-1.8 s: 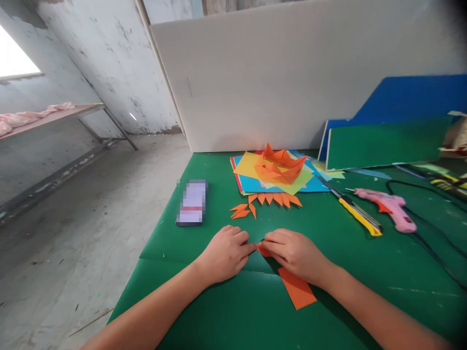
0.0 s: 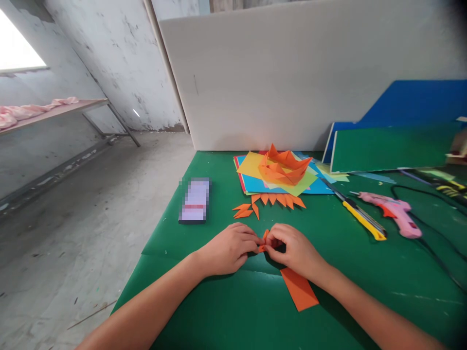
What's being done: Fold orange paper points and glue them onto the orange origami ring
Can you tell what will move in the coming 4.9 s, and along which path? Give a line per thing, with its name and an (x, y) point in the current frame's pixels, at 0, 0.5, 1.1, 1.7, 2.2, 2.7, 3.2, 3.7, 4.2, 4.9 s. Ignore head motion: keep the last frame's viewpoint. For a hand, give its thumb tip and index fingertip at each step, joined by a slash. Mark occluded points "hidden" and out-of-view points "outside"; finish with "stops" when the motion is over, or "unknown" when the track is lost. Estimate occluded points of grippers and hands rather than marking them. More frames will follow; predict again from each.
left hand: (247, 251)/(263, 258) (245, 252)/(264, 257) (246, 254)/(263, 258) (244, 253)/(257, 259) (248, 254)/(264, 257) (248, 254)/(263, 260) (253, 260)/(274, 257) (257, 268)/(279, 253) (258, 264)/(278, 253) (255, 262)/(275, 252)
right hand: (267, 244)/(272, 250) (267, 243)/(272, 249) (266, 243)/(272, 250) (266, 243)/(273, 250) (266, 243)/(271, 249) (277, 241)/(278, 243) (286, 226)/(275, 227) (275, 235)/(271, 232) (273, 233)/(269, 233) (272, 234)/(267, 238)

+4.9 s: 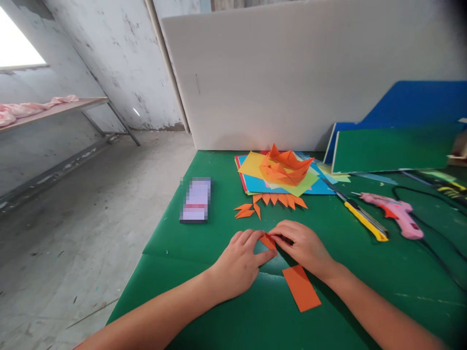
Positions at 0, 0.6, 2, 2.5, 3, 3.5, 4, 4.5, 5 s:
left hand: (257, 262)/(277, 253) (257, 262)/(277, 253) (259, 261)/(278, 253) (258, 262)/(278, 251) (250, 252)/(268, 249) (253, 251)/(272, 246) stops
right hand: (275, 234)/(269, 238) (274, 236)/(269, 239) (277, 238)/(268, 241) (280, 240)/(268, 239) (280, 240)/(266, 236) (282, 237)/(269, 240) (281, 250)/(277, 252) (278, 250)/(275, 251) (281, 249)/(279, 254)

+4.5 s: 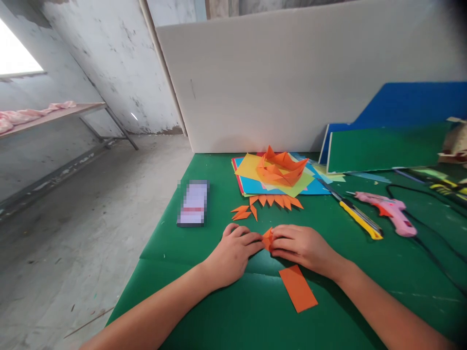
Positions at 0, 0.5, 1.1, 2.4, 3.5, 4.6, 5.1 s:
left hand: (248, 251)/(267, 249) (249, 252)/(268, 249) (248, 252)/(267, 249) (250, 255)/(269, 243) (250, 256)/(269, 246) (251, 257)/(270, 248) (209, 201)/(202, 188)

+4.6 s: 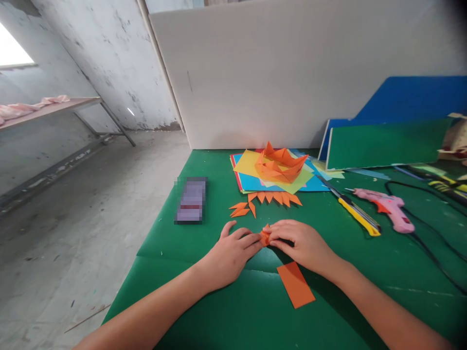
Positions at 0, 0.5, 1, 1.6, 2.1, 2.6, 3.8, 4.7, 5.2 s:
left hand: (249, 254)/(268, 246) (206, 198)/(199, 184) (248, 230)/(250, 224) (259, 256)/(270, 248) (257, 253)/(268, 247) (256, 254)/(268, 245) (255, 255)/(265, 248) (254, 254)/(266, 248) (259, 257)/(268, 246)
right hand: (271, 240)/(269, 246) (272, 240)/(269, 247) (272, 240)/(268, 246) (272, 240)/(270, 244) (271, 239)/(271, 243) (271, 239)/(268, 244) (269, 237)/(271, 240) (267, 238)/(259, 230) (267, 239)/(265, 237)

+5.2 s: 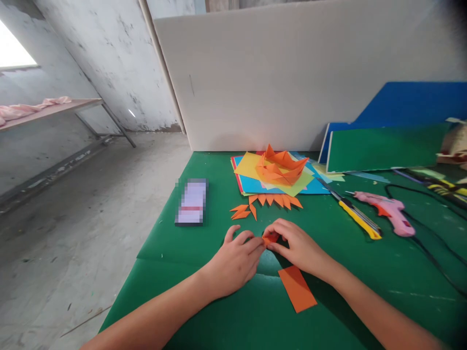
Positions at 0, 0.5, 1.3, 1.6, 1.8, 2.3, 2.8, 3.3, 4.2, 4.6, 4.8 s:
right hand: (269, 241)/(267, 240) (274, 239)/(266, 239) (276, 243)/(271, 243) (273, 235)/(266, 239) (271, 232)/(265, 238) (273, 236)/(268, 242) (273, 234)/(270, 243) (269, 238)/(268, 243) (275, 237)/(275, 244) (275, 240)/(274, 246) (275, 242)/(276, 249)

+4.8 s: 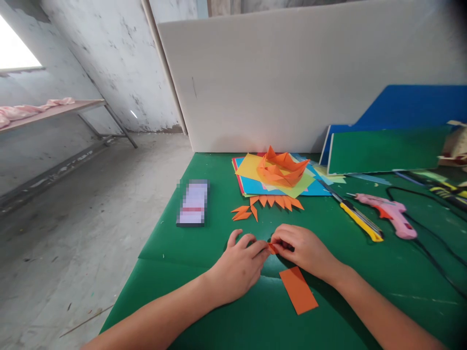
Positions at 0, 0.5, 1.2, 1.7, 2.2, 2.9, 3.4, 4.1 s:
left hand: (264, 264)/(272, 252) (263, 265)/(272, 254) (263, 263)/(273, 253) (264, 265)/(273, 253) (264, 269)/(274, 256) (257, 257)/(271, 249) stops
right hand: (276, 243)/(277, 250) (276, 246)/(271, 252) (280, 247)/(271, 250) (279, 248)/(271, 250) (288, 243)/(276, 248) (281, 250)/(273, 248) (283, 248)/(275, 252) (278, 256)/(274, 258)

